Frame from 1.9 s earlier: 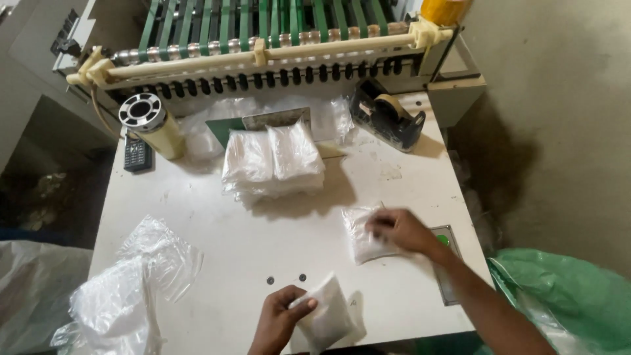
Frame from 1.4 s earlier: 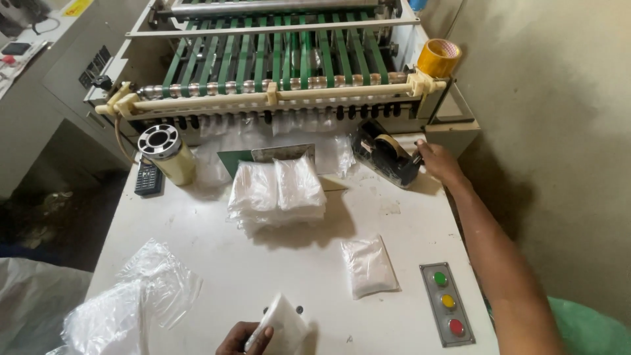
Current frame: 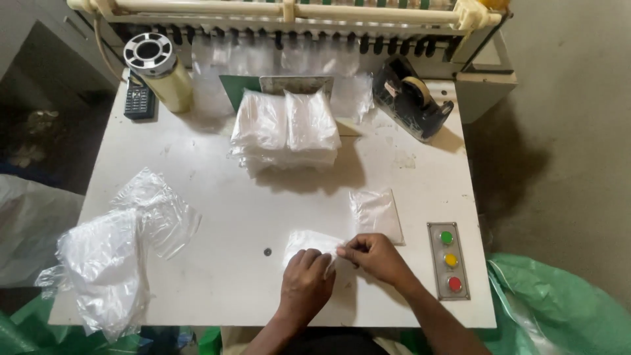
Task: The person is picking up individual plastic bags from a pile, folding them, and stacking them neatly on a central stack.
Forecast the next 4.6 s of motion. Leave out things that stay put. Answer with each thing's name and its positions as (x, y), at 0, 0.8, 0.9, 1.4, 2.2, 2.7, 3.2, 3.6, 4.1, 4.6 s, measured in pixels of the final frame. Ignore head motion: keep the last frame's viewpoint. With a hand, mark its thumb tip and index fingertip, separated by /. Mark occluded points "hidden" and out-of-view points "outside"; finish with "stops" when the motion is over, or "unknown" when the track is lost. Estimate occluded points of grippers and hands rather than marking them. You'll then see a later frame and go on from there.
folded plastic bag packet: (312, 252) (313, 265) (317, 264) (307, 260) (268, 115) stops
folded plastic bag packet: (377, 216) (364, 223) (363, 223) (364, 266) (326, 115) stops
bundle of clear plastic bags: (209, 99) (209, 99) (209, 99) (209, 99) (209, 99) (214, 62) (195, 191) (309, 266) (323, 200) (310, 257)
bundle of clear plastic bags: (352, 97) (352, 97) (352, 97) (352, 97) (352, 97) (332, 75) (398, 175) stops
left hand: (328, 264)/(328, 263) (283, 269)/(286, 241) (293, 266)/(308, 242) (293, 249)/(284, 243) (186, 72)/(199, 106) (261, 43)/(252, 59) (301, 121)/(301, 123) (277, 236)/(275, 242) (311, 236)/(303, 237) (293, 272)/(293, 261)
right hand: (338, 253)/(345, 259) (379, 258)/(362, 224) (380, 253)/(362, 226) (365, 259)/(369, 234) (365, 105)/(383, 112) (350, 97)/(356, 93) (384, 237)/(390, 192) (342, 266)/(322, 242) (342, 224)/(337, 216) (332, 289)/(347, 241)

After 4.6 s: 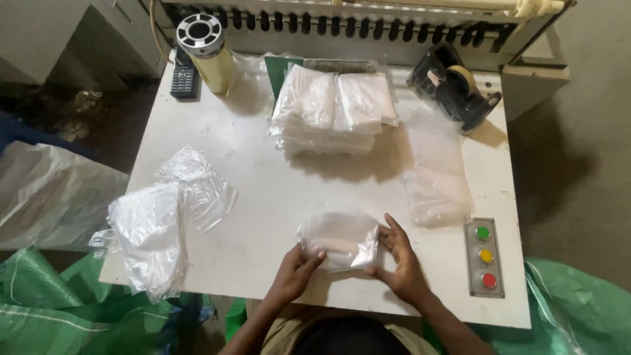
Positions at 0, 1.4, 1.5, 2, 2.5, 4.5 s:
bundle of clear plastic bags: (340, 242) (371, 269) (374, 271) (409, 272) (384, 267) (320, 265)
single clear plastic bag: hidden (148, 232) (149, 226) (362, 243) (365, 232) hidden
left hand: (324, 254)/(323, 245) (149, 248)/(147, 249) (172, 242)/(172, 243) (310, 231)/(347, 242) (313, 228)/(331, 241) (404, 259)/(409, 246)
right hand: (362, 274)/(378, 228) (369, 271)/(366, 258) (375, 274)/(371, 259) (412, 279)/(407, 255) (402, 285)/(376, 261) unknown

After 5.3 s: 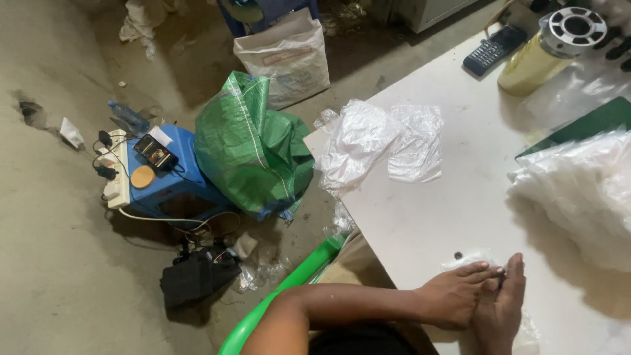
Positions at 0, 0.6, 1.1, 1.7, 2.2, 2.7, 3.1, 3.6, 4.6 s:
bundle of clear plastic bags: (478, 276) (483, 343) (468, 342) (468, 341) (487, 249) (515, 270) (514, 290) (499, 200) (499, 200)
bundle of clear plastic bags: outside outside outside outside outside outside outside outside (548, 340)
left hand: (482, 313)/(500, 294) (497, 313)/(490, 320) (466, 316)/(465, 312) (459, 324)/(455, 307) (467, 259)/(462, 254) (495, 288)/(498, 283) (504, 311)/(502, 313) (457, 197)/(447, 173) (537, 335)/(507, 271)
right hand: (497, 279)/(519, 258) outside (488, 333)/(483, 328) (473, 334)/(473, 341) outside outside (518, 308)/(503, 318) outside (541, 325)/(551, 324)

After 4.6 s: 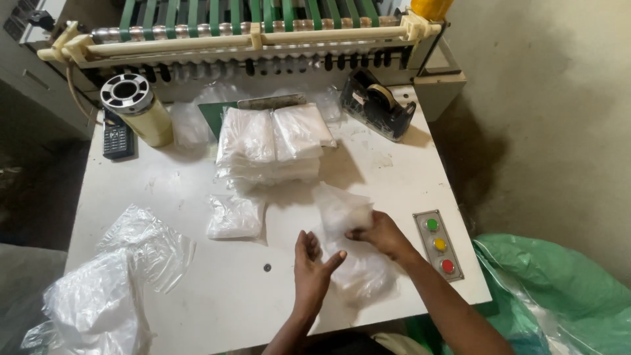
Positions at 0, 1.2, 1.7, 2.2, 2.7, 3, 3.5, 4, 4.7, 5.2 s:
bundle of clear plastic bags: (351, 242) (330, 242) (320, 251) (343, 251) (357, 254) (420, 232) (367, 266) (337, 278) (315, 232) (323, 247)
single clear plastic bag: hidden hidden hidden (98, 303) (162, 274) (336, 275) (338, 270) (318, 264) hidden hidden
left hand: (343, 251)/(303, 232) (309, 260)/(316, 248) (319, 252)/(316, 245) (153, 303)/(144, 303) (189, 293)/(191, 293) (321, 260)/(324, 266) (314, 252)/(315, 260) (325, 278)/(311, 273) (337, 250)/(338, 249) (352, 282)/(355, 269)
right hand: (343, 236)/(347, 226) (332, 281)/(324, 252) (330, 268)/(335, 242) (350, 255)/(352, 238) (365, 259)/(358, 244) (421, 239)/(424, 224) (376, 282)/(362, 257) (355, 275)/(349, 263) (346, 255)/(344, 244) (349, 248)/(337, 263)

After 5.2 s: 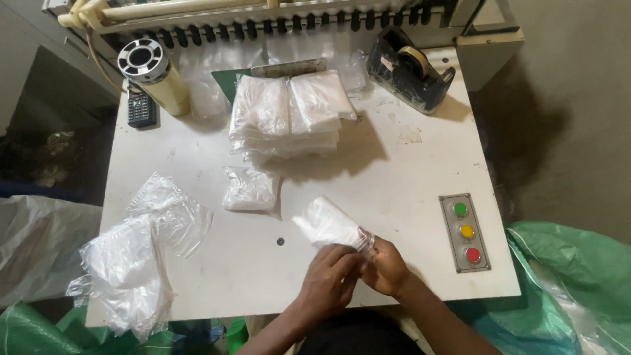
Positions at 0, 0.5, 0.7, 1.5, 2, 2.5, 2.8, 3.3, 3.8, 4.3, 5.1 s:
bundle of clear plastic bags: (250, 189) (250, 189) (250, 189) (250, 189) (250, 189) (250, 189) (250, 189) (250, 189) (250, 189) (250, 189) (249, 204)
bundle of clear plastic bags: (332, 227) (338, 229) (334, 227) (349, 279) (346, 289) (323, 268) (277, 244) (285, 228) (338, 247) (301, 242) (275, 234)
left hand: (359, 265)/(363, 252) (343, 241)/(336, 207) (355, 243)/(346, 207) (345, 249)/(343, 245) (343, 267)/(333, 271) (314, 255)/(309, 261) (269, 248)/(266, 251) (293, 240)/(289, 239) (335, 246)/(337, 251) (280, 236)/(279, 244) (259, 208)/(236, 208)
right hand: (362, 229)/(347, 243) (317, 224)/(317, 192) (346, 199)/(333, 185) (360, 251)/(361, 242) (350, 268)/(358, 266) (392, 195)/(381, 193) (442, 49)/(432, 74) (441, 121)/(443, 129) (344, 249)/(341, 229) (309, 241)/(311, 230) (296, 234)/(303, 217)

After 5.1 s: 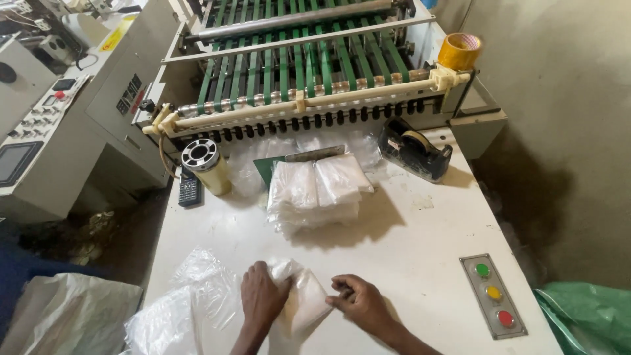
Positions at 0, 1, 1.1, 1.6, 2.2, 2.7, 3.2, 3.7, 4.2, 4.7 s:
bundle of clear plastic bags: (282, 272) (292, 187) (293, 183) (278, 185) stops
bundle of clear plastic bags: (308, 301) (337, 181) (334, 177) (321, 180) stops
bundle of clear plastic bags: (245, 166) (245, 166) (245, 166) (245, 166) (241, 166) (230, 162) (267, 287) (354, 314) (354, 318) (348, 306)
bundle of clear plastic bags: (363, 148) (363, 148) (363, 148) (363, 148) (349, 147) (351, 149) (403, 210) stops
left hand: (291, 276)/(269, 276) (305, 185)/(271, 183) (300, 179)/(278, 186) (256, 164)/(254, 185) (252, 160)/(252, 172) (244, 175)/(224, 176) (291, 315)/(288, 288) (344, 309)/(344, 306) (346, 324)/(342, 313) (340, 315)/(334, 293)
right hand: (328, 300)/(332, 283) (342, 171)/(359, 158) (333, 171)/(350, 172) (342, 156)/(357, 161) (347, 151)/(364, 146) (365, 160)/(367, 155) (374, 287)/(368, 240) (374, 294)/(365, 298) (367, 326)/(352, 303) (356, 344)/(345, 312)

